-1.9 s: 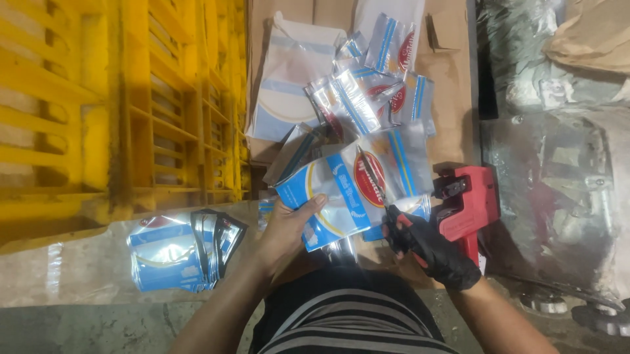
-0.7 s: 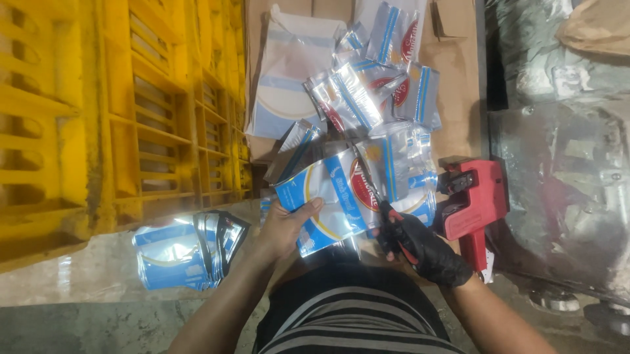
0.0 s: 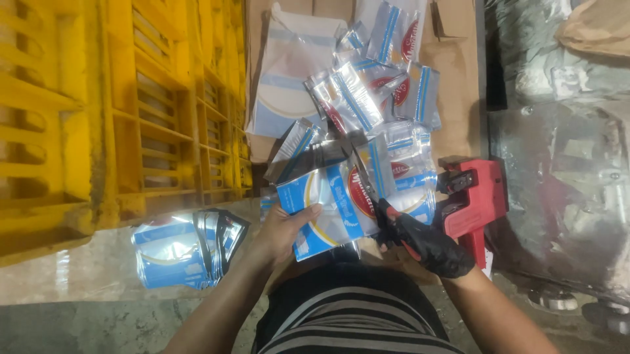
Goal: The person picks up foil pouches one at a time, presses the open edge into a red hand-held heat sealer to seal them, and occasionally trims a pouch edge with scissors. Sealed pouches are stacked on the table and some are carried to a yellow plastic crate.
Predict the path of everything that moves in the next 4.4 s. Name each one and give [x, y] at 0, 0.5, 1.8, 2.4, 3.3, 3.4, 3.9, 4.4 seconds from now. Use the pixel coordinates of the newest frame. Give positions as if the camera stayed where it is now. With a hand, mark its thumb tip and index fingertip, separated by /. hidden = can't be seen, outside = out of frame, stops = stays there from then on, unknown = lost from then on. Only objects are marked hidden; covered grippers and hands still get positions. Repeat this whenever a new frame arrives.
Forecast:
red and black scissors: [379, 202] [376, 204] [377, 196] [405, 190] [453, 116] [452, 115] [445, 110] [451, 116]
bunch of blue and silver foil pouches: [327, 209] [327, 213] [320, 222] [287, 249] [174, 223] [173, 224] [166, 235] [166, 235]
left hand: [317, 209]/[319, 202] [316, 211]/[319, 204] [312, 221]/[315, 215] [281, 248]/[284, 229] [173, 224]/[126, 241] [170, 227]/[125, 243] [211, 235]/[157, 243] [360, 185]/[349, 151]
right hand: [395, 232]/[383, 211] [395, 226]/[380, 214] [391, 225]/[377, 216] [411, 194]/[394, 196] [447, 128]/[453, 133] [448, 127]/[455, 139] [443, 127]/[444, 140] [448, 192]/[446, 183]

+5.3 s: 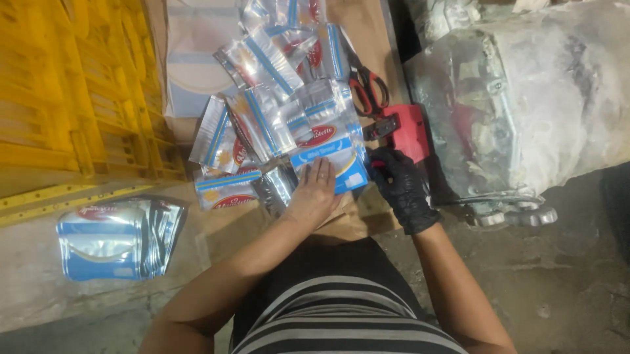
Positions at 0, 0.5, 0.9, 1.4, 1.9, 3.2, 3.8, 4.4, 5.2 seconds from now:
bunch of blue and silver foil pouches: [327, 154] [327, 154] [327, 154] [340, 152] [339, 152] [332, 164] [339, 209] [325, 208] [328, 217]
left hand: [341, 194]/[329, 164] [315, 182]/[334, 153] [335, 187]/[333, 176] [339, 175]/[337, 171] [345, 188]/[344, 171] [331, 213]/[327, 196] [312, 214]/[331, 197] [277, 213]/[284, 195] [292, 212]/[288, 194]
right hand: [370, 172]/[372, 156] [367, 192]/[370, 180] [369, 192]/[375, 173] [370, 187]/[364, 176] [366, 184]/[357, 183] [359, 177]/[350, 168] [369, 213]/[359, 165] [366, 199]/[362, 190] [377, 209]/[383, 165]

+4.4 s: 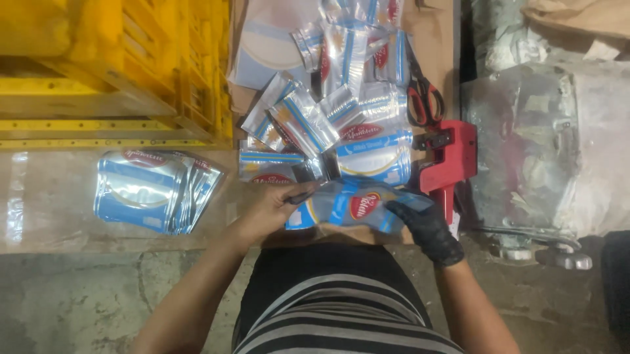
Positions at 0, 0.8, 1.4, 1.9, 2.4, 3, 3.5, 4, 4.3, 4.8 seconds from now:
red and black scissors: [420, 88] [420, 88] [420, 88] [420, 88] [420, 88] [420, 83] [420, 117] [419, 162] [418, 192] [381, 176]
bunch of blue and silver foil pouches: [356, 206] [368, 214] [369, 214] [361, 208] [290, 131] [304, 119] [323, 118] [321, 85] [323, 101] [332, 116]
left hand: [306, 201]/[317, 185] [327, 202]/[326, 184] [325, 202]/[330, 202] [322, 199]/[324, 201] [257, 146]/[259, 136] [277, 137]/[281, 131] [285, 137]/[271, 122] [282, 112]/[274, 104] [283, 117]/[281, 105] [290, 134]/[287, 121]
right hand: [392, 206]/[390, 197] [409, 219]/[422, 177] [404, 212]/[403, 195] [400, 200]/[396, 185] [430, 132]/[436, 122] [396, 85]/[402, 83] [304, 92]/[301, 81] unknown

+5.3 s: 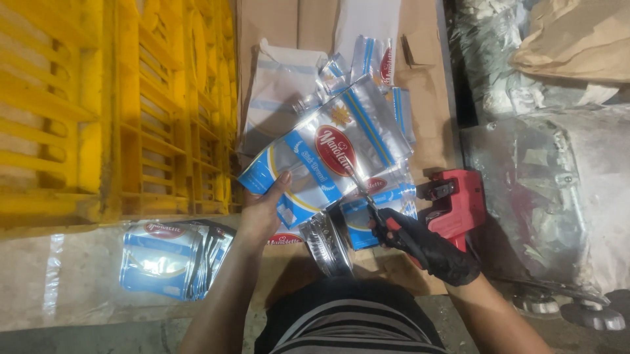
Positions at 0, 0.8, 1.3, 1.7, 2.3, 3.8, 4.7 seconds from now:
bunch of blue and silver foil pouches: [325, 157] [329, 158] [336, 163] [340, 168] [339, 183] [314, 206] [320, 220]
left hand: [285, 177]/[285, 163] [290, 177]/[290, 167] [296, 181]/[294, 173] [299, 184]/[299, 177] [306, 192]/[308, 184] [307, 203]/[308, 198] [308, 214]/[314, 207]
right hand: [386, 234]/[371, 222] [386, 232]/[380, 238] [397, 232]/[372, 219] [392, 234]/[373, 230] [393, 230]/[371, 221] [386, 223]/[368, 226] [388, 256]/[370, 222]

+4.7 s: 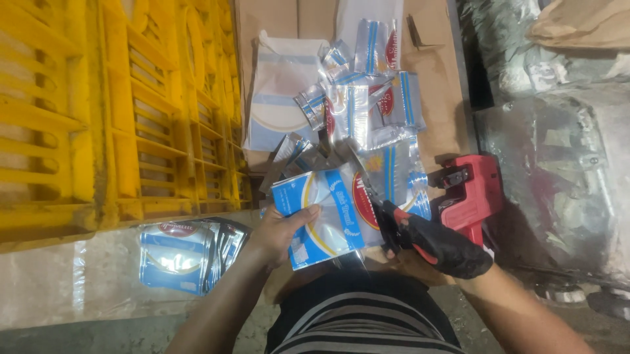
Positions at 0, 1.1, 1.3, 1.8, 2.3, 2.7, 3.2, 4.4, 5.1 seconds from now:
red and black scissors: [379, 202] [366, 204] [367, 199] [419, 96] [425, 102] [431, 111] stops
bunch of blue and silver foil pouches: [325, 216] [318, 219] [320, 221] [274, 263] [164, 240] [154, 257] [171, 252] stops
shiny foil pouch offcut: hidden hidden hidden [349, 167] [349, 167] [349, 167] [350, 167] [281, 117] [281, 117]
left hand: [312, 210]/[318, 203] [308, 215]/[312, 207] [310, 219]/[314, 211] [259, 266]/[264, 257] [172, 248]/[108, 275] [176, 239]/[157, 228] [339, 212]/[367, 193] [386, 220]/[390, 189] [391, 226]/[392, 197]
right hand: [394, 251]/[376, 217] [388, 242]/[378, 214] [383, 220]/[369, 213] [420, 122]/[425, 120] [428, 126]/[428, 123] [392, 149]/[402, 139] [397, 160]/[397, 141] [424, 220]/[424, 204] [430, 231]/[429, 214]

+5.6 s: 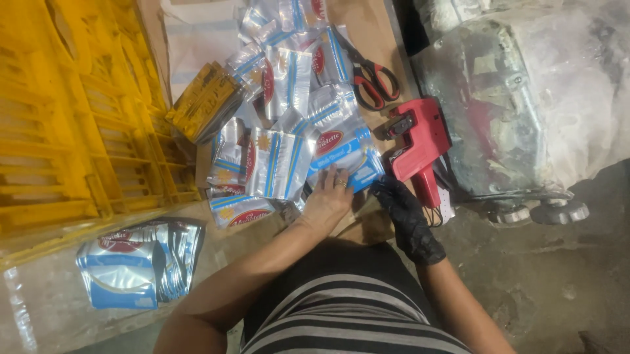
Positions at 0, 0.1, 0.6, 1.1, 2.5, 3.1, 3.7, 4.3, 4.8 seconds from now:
bunch of blue and silver foil pouches: [342, 158] [342, 158] [347, 164] [345, 161] [345, 162] [355, 159] [326, 174] [340, 204] [323, 219]
left hand: [346, 195]/[347, 183] [347, 195]/[346, 185] [348, 177]/[346, 170] [346, 188]/[349, 174] [343, 182]/[325, 176] [334, 203]/[354, 180] [315, 188]/[316, 177] [293, 238]/[305, 218] [290, 244]/[299, 226]
right hand: [382, 197]/[381, 180] [384, 196]/[383, 181] [380, 193]/[374, 186] [377, 194]/[370, 179] [392, 159]/[368, 165] [393, 142]/[370, 142] [358, 199]/[350, 177] [385, 209]/[386, 166] [359, 220]/[357, 204]

